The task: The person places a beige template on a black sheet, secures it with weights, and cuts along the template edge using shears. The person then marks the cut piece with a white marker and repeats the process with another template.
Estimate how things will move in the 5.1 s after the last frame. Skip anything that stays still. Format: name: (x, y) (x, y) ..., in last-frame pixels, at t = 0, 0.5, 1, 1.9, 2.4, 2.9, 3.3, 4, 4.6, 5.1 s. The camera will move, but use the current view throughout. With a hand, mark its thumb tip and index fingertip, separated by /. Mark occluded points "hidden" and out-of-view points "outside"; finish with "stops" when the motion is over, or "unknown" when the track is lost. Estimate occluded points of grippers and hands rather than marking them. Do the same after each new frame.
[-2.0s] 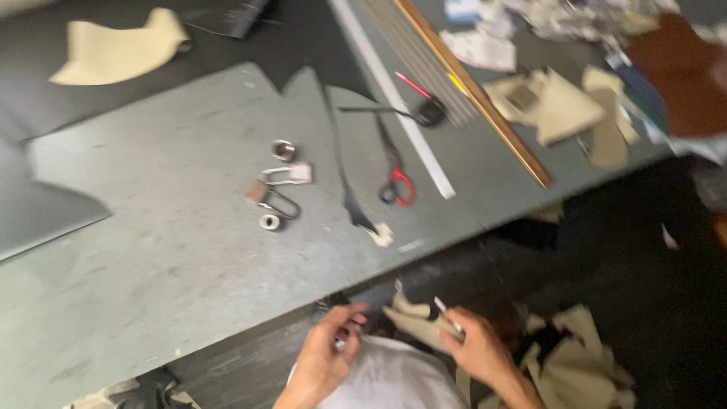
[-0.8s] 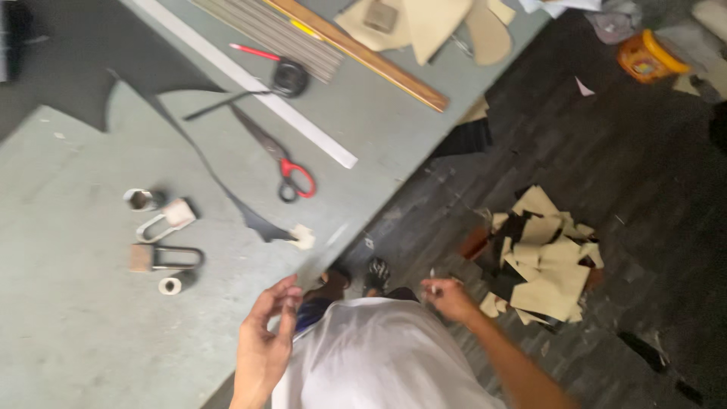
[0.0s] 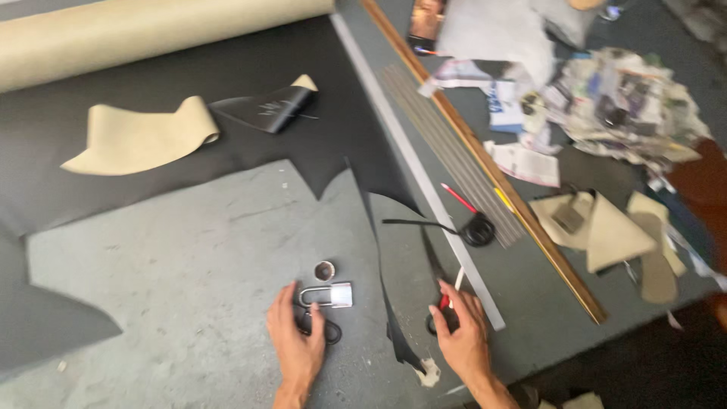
red-handled shears: (438, 284) (438, 284) (438, 284) (460, 268) (465, 210) (438, 194) (473, 198) (578, 255) (649, 255) (631, 273)
white marker: (458, 282) (508, 267) (500, 254) (497, 284) stops
bunch of padlock and socket weights: (324, 300) (332, 295) (325, 284) (317, 293) stops
thin black offcut strip: (389, 312) (389, 312) (389, 312) (393, 270) (383, 275) (387, 277) (405, 347) stops
left hand: (314, 307)/(292, 284) (318, 295)/(310, 280) (313, 285)/(306, 272) (402, 274)/(389, 259) (392, 282)/(382, 267) (396, 281)/(384, 264) (416, 390)/(417, 372) (499, 254)/(456, 208) (496, 267)/(461, 212) (417, 254)/(394, 227)
right hand: (434, 308)/(443, 284) (508, 282)/(506, 269) (519, 267)/(514, 254) (458, 313)/(450, 296) (471, 246)/(450, 220) (436, 210)/(428, 209) (474, 232)/(459, 216) (554, 293)/(549, 274) (591, 314)/(595, 293) (583, 327)/(582, 298)

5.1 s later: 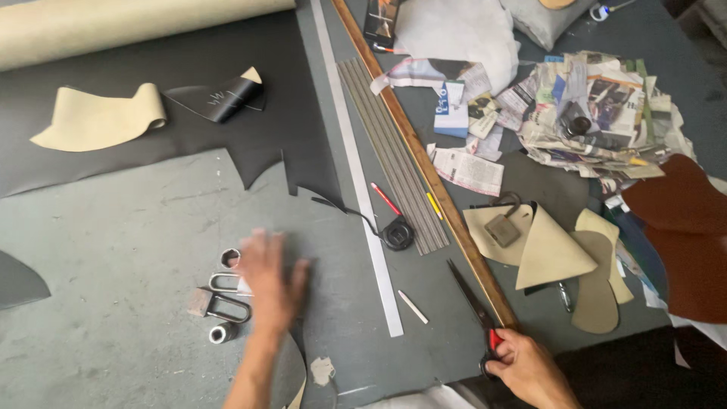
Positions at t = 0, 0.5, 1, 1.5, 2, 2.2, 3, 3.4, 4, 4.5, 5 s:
red-handled shears: (485, 323) (474, 327) (449, 338) (421, 350) stops
white marker: (412, 307) (412, 307) (396, 285) (391, 292) (385, 301) (391, 303) (380, 332) stops
bunch of padlock and socket weights: (222, 299) (238, 280) (229, 262) (228, 267) (222, 264) (240, 263) (318, 283) (330, 281) stops
black tape measure: (396, 234) (396, 234) (396, 234) (396, 234) (396, 234) (396, 234) (396, 234) (396, 234) (396, 234) (369, 228) (365, 219)
left hand: (305, 267)/(279, 238) (247, 274)/(223, 249) (221, 264)/(193, 243) (217, 282)/(179, 265) (236, 280)/(200, 252) (251, 281)/(218, 251) (324, 306)/(305, 266) (338, 305)/(316, 262) stops
right hand: (485, 364)/(497, 332) (469, 350)/(482, 318) (383, 296)/(385, 268) (400, 281)/(399, 261) (389, 294)/(385, 280) (396, 287)/(394, 275) (353, 310)/(350, 283) (357, 297)/(352, 271) (358, 290)/(352, 267) (343, 237)/(338, 218) (345, 223)/(340, 203)

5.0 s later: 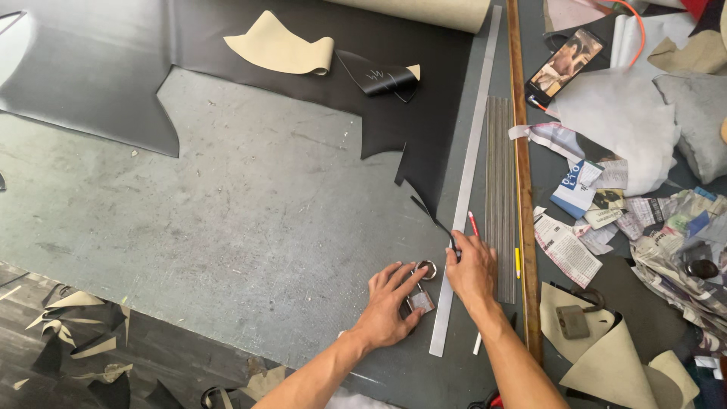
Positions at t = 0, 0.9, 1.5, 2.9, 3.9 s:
bunch of padlock and socket weights: (419, 294) (418, 295) (418, 305) (396, 321) (406, 326)
black tape measure: (468, 257) (474, 269) (478, 279) stops
long pale metal ruler: (467, 182) (467, 182) (472, 177) (481, 177) (481, 177)
red pencil: (474, 225) (474, 225) (474, 221) (463, 236) (463, 236)
black leather sheet with beige-backed roll: (216, 51) (216, 51) (216, 51) (216, 51) (210, 14)
left hand: (420, 315)/(426, 269) (419, 315)/(425, 269) (421, 327)/(426, 280) (279, 294)/(285, 268) (111, 152)/(108, 144)
right hand: (449, 250)/(454, 231) (455, 254)/(456, 234) (448, 245)/(458, 225) (380, 333)/(403, 310) (378, 266)/(404, 251)

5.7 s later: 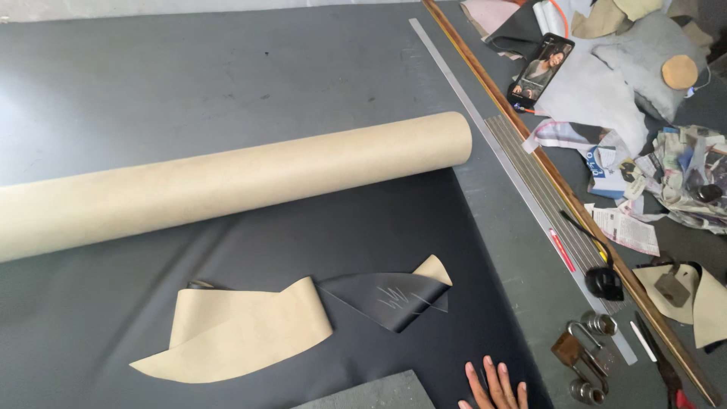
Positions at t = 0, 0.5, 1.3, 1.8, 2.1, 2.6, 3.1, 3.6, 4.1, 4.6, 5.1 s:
black leather sheet with beige-backed roll: (250, 250) (257, 258) (316, 237) (286, 222) (264, 213) stops
half-moon beige and black template: (390, 297) (390, 297) (390, 297) (390, 297) (401, 300) outside (554, 371) (509, 325) (484, 320) (491, 324) (494, 322)
right hand: (459, 395)/(467, 365) outside/(498, 397) outside outside outside/(586, 405) (546, 403)/(559, 363) (491, 398)/(480, 383) (484, 390)/(473, 385) (493, 387)/(485, 379) (511, 390)/(513, 373) (512, 392)/(512, 369)

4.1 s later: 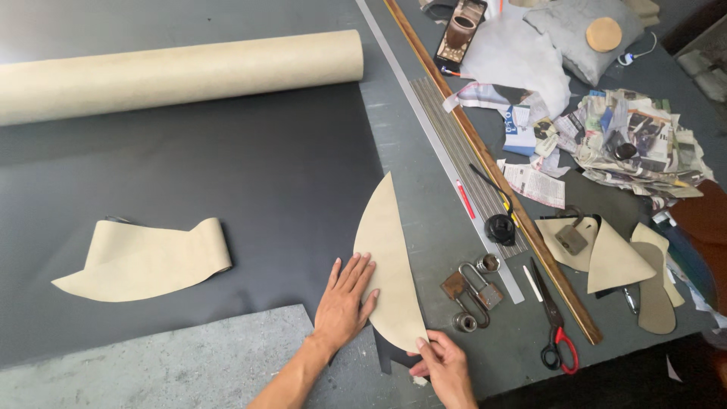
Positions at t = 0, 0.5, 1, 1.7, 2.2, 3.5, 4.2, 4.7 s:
left hand: (376, 292)/(371, 261) (364, 285)/(368, 262) (365, 281)/(368, 259) (363, 284)/(362, 262) (364, 281)/(360, 259) stops
right hand: (420, 340)/(417, 335) (435, 342)/(440, 328) (429, 341)/(432, 320) stops

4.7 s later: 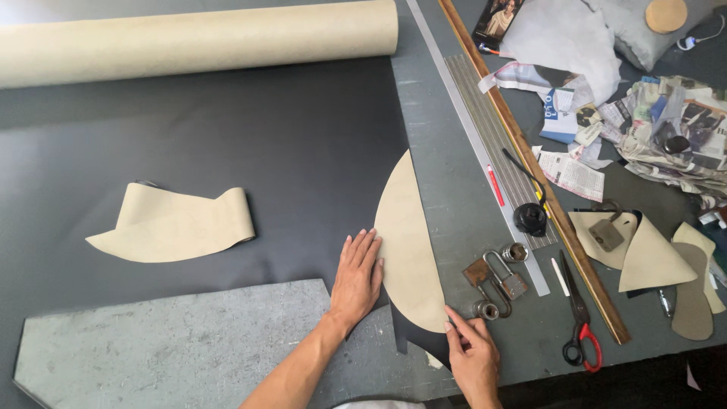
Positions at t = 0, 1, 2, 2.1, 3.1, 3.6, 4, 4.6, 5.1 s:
half-moon beige and black template: (410, 244) (400, 246) (400, 239) (399, 239) (322, 187) (369, 178) stops
leaf-shaped beige leather pieces: (175, 224) (146, 216) (166, 201) (164, 203) (151, 204) (341, 251) (378, 302) (389, 328) (396, 340)
leaf-shaped black leather piece: hidden hidden hidden hidden hidden (301, 155) (359, 240) (244, 243) (244, 243)
left hand: (380, 261)/(378, 238) (175, 206)/(175, 210) (79, 204)/(88, 208) (93, 218)/(87, 221) (134, 216)/(118, 211) (332, 253)/(329, 196) (374, 300)/(364, 244) (353, 324)/(357, 300) (387, 315)/(393, 301)
right hand: (446, 326)/(448, 307) (442, 327)/(443, 307) (409, 326)/(412, 298) (400, 319)/(405, 289) (351, 264)/(350, 234) (362, 258)/(375, 212) (397, 295)/(399, 273) (402, 338)/(395, 317) (384, 364)/(382, 340)

